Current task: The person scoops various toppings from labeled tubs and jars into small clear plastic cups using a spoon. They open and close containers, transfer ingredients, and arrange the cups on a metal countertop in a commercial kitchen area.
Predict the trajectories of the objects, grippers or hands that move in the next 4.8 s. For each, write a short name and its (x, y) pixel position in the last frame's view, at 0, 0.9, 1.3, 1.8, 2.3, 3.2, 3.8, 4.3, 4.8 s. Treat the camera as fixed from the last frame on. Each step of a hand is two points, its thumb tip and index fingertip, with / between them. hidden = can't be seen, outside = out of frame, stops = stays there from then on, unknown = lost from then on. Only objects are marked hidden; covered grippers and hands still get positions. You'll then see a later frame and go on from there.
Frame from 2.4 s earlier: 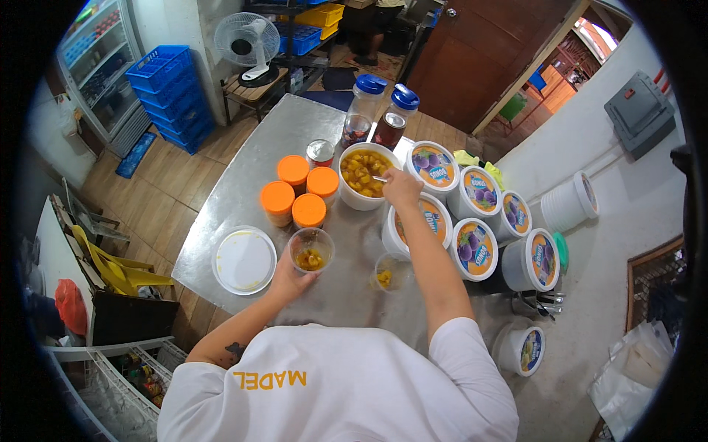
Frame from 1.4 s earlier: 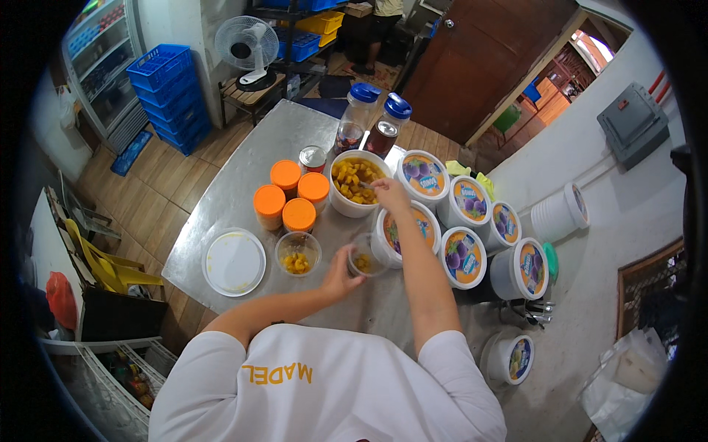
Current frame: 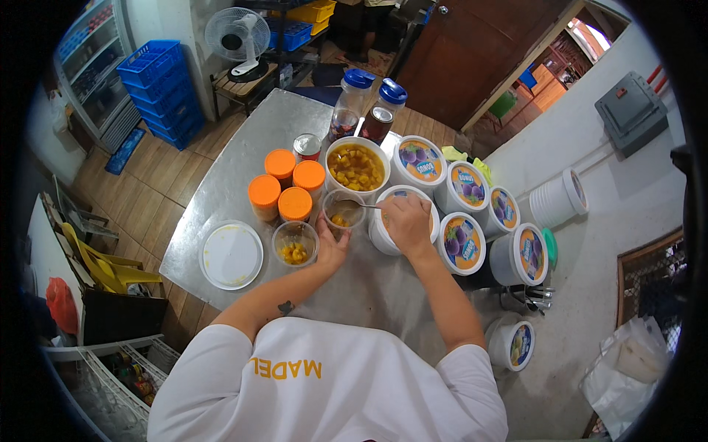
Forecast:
wide clear plastic cup: (295, 245) (295, 245) (295, 245) (315, 255) (319, 260) stops
clear plastic cup: (344, 211) (357, 258) (356, 258) (348, 271) (359, 271) stops
metal serving spoon: (361, 206) (368, 174) (386, 179) (386, 179) (383, 167) (354, 161) (375, 176) (375, 176) hidden
white tub lid with blue label: (231, 255) (231, 255) (231, 255) (231, 255) (235, 253) (223, 258) (277, 202) (376, 133) (358, 161)
left hand: (348, 230)/(324, 209) (353, 280)/(338, 243) (297, 298)/(290, 281) (322, 279)/(306, 236) (218, 263)/(202, 242) (191, 268)/(189, 266) (224, 206)/(221, 198) (239, 237)/(231, 221) (214, 262)/(208, 247)
right hand: (388, 211)/(380, 206) (381, 170)/(381, 166) (372, 216)/(375, 190) (350, 282)/(348, 240) (388, 170)/(389, 165) (360, 165)/(362, 160) (321, 207)/(322, 187) (379, 165)/(378, 151) (348, 188)/(349, 175)

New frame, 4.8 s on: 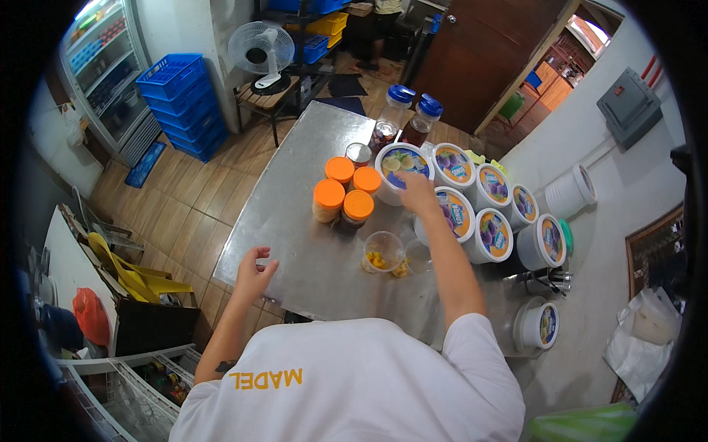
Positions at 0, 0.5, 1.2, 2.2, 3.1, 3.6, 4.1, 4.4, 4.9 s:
jar of dark topping: (354, 218) (343, 225) (294, 263) (304, 248) (309, 265) (332, 295) (323, 287) (314, 280) (313, 266)
orange jar lid: (358, 204) (345, 213) (297, 256) (327, 264) (339, 285) stops
left hand: (275, 262)/(267, 249) (307, 266)/(302, 248) (315, 277)/(314, 252) (314, 268)/(314, 238) (307, 272)/(294, 243) (315, 292)/(291, 267) (305, 278)/(280, 259) (298, 270)/(274, 252) (298, 258)/(273, 240)
right hand: (396, 190)/(396, 179) (336, 225)/(358, 198) (298, 278)/(289, 252) (318, 277)/(332, 250) (494, 306)/(503, 302) (552, 290)/(557, 288) (566, 283)/(566, 283) (568, 291)/(567, 288) (560, 297)/(561, 295)

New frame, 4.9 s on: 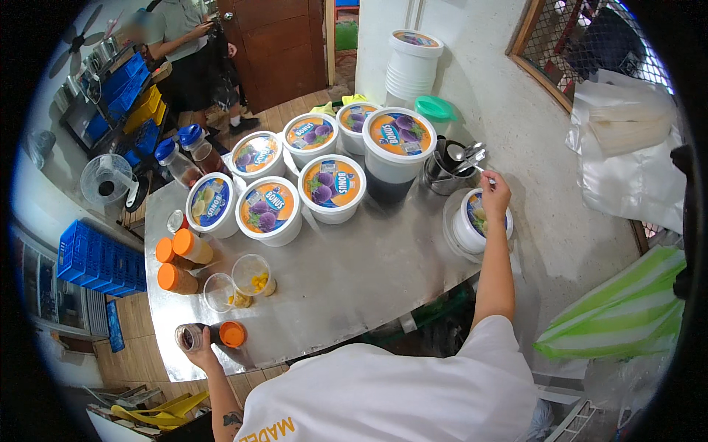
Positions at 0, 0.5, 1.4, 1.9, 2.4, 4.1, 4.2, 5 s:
jar of dark topping: (196, 337) (192, 329) (201, 288) stops
jar of white beans: (180, 282) (180, 282) (180, 282) (184, 302) (179, 344) (205, 337) (206, 337) (221, 318)
orange jar lid: (167, 276) (167, 276) (167, 276) (172, 297) (165, 342) (193, 336) stops
metal spoon: (476, 167) (479, 173) (259, 239) (161, 294) (155, 351) (178, 355) (178, 357) (224, 303)
left hand: (205, 329)/(183, 329) (210, 323)/(186, 321) (218, 297)/(190, 288) (204, 298)/(188, 287) (192, 346)/(180, 325) (220, 348)/(201, 324) (222, 349)/(204, 324) (236, 326)/(211, 308)
right hand: (484, 176)/(485, 172) (490, 184)/(491, 176) (265, 291)/(266, 263) (169, 307)/(178, 284) (172, 355)/(158, 333) (188, 364)/(186, 355) (187, 367)/(185, 358) (226, 284)/(228, 292)

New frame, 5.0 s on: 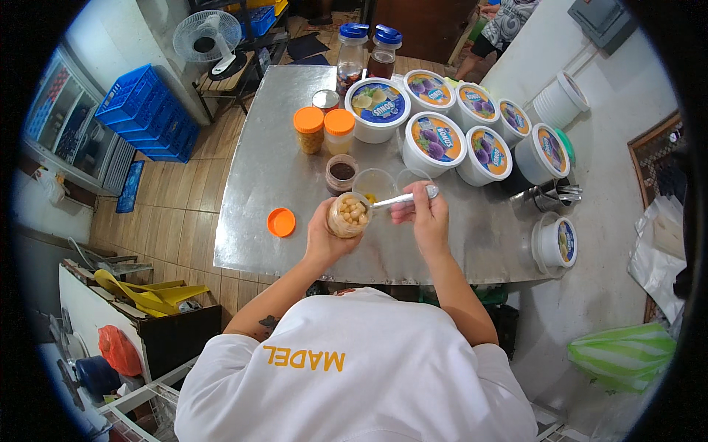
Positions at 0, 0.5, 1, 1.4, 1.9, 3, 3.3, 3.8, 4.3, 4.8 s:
jar of white beans: (348, 215) (350, 208) (352, 202) (346, 209) (354, 222) (392, 223) (395, 216) (392, 222) (310, 208) (298, 166)
metal spoon: (396, 200) (397, 183) (404, 168) (412, 166) (414, 197) (432, 207) (439, 197) (444, 180) (437, 201) (439, 193)
left hand: (360, 230)/(342, 200) (362, 223)/(341, 194) (366, 220)/(342, 190) (363, 225)/(338, 197) (365, 239)/(344, 211) (399, 241)/(380, 207) (407, 234)/(383, 202) (407, 238)/(382, 207) (335, 217)/(302, 201) (315, 173)/(288, 161)
right hand: (419, 183)/(404, 192) (423, 158)/(408, 170) (432, 140)/(416, 154) (432, 149)/(423, 157) (429, 191)/(426, 192) (466, 189)/(450, 196) (478, 179)/(461, 187) (484, 168)/(467, 174) (429, 200)/(432, 194) (446, 196)/(446, 194)

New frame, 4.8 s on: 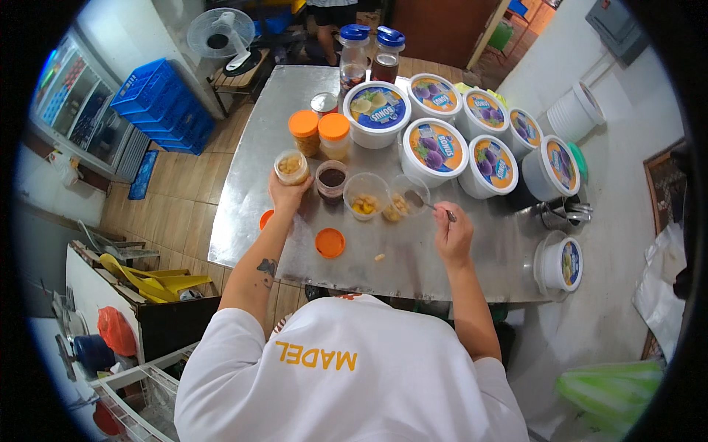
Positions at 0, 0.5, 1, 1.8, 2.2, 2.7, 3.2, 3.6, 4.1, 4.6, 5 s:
metal spoon: (429, 206) (443, 202) (464, 231) (497, 248) (476, 191) (481, 213) (485, 278) (498, 300) (498, 247) (442, 192) (436, 204)
left hand: (311, 177)/(285, 163) (362, 265)/(364, 255) (371, 256)/(370, 251) (371, 274)/(368, 269) (287, 310)/(279, 310) (324, 256)/(315, 250) (543, 241)/(543, 235) (583, 194)/(584, 175) (491, 126)/(493, 97) (232, 244)/(221, 235) (285, 242)/(283, 207)
right hand: (437, 209)/(438, 207) (469, 208)/(461, 204) (496, 253)/(484, 246) (533, 250)/(523, 242) (503, 187)/(490, 181) (509, 223)/(497, 218) (506, 297)/(497, 290) (514, 323)/(508, 314) (528, 265)/(516, 259) (484, 199)/(469, 195) (483, 223)/(467, 216)

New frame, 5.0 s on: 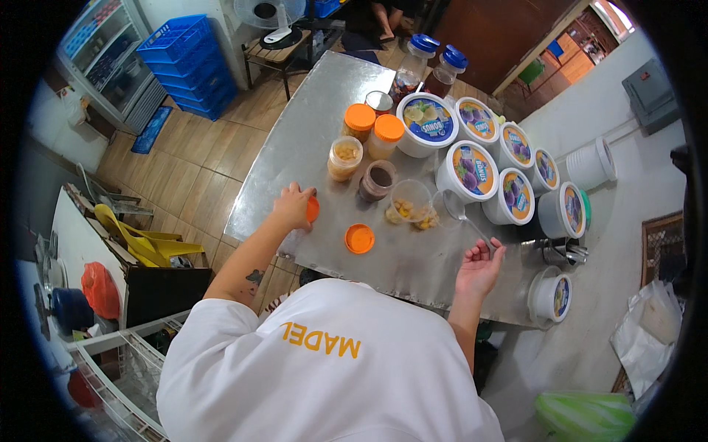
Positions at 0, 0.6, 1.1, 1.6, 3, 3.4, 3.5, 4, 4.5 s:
orange jar lid: (310, 209) (348, 149) (348, 152) (350, 154) stops
orange-lidded jar of yellow topping: (357, 124) (357, 124) (357, 124) (357, 124) (357, 124) (357, 124) (357, 124) (358, 126) (288, 153)
metal spoon: (469, 223) (466, 244) (457, 221) (463, 237) (457, 232) (465, 231) (464, 224) (461, 205) (394, 191)
left hand: (309, 229)/(313, 193) (351, 165)/(345, 135) (357, 167)/(352, 140) (335, 158)/(325, 134) (347, 168)/(340, 143) (340, 170)/(344, 149) (331, 162)/(334, 142) (365, 149)/(360, 112) (305, 175)/(295, 141)
right hand: (507, 248)/(493, 240) (497, 278)/(486, 266) (492, 248)/(479, 239) (496, 259)/(482, 248) (490, 252)/(478, 245) (498, 249)/(485, 242) (497, 249)/(486, 242) (456, 247)/(467, 226) (393, 221)/(392, 210)

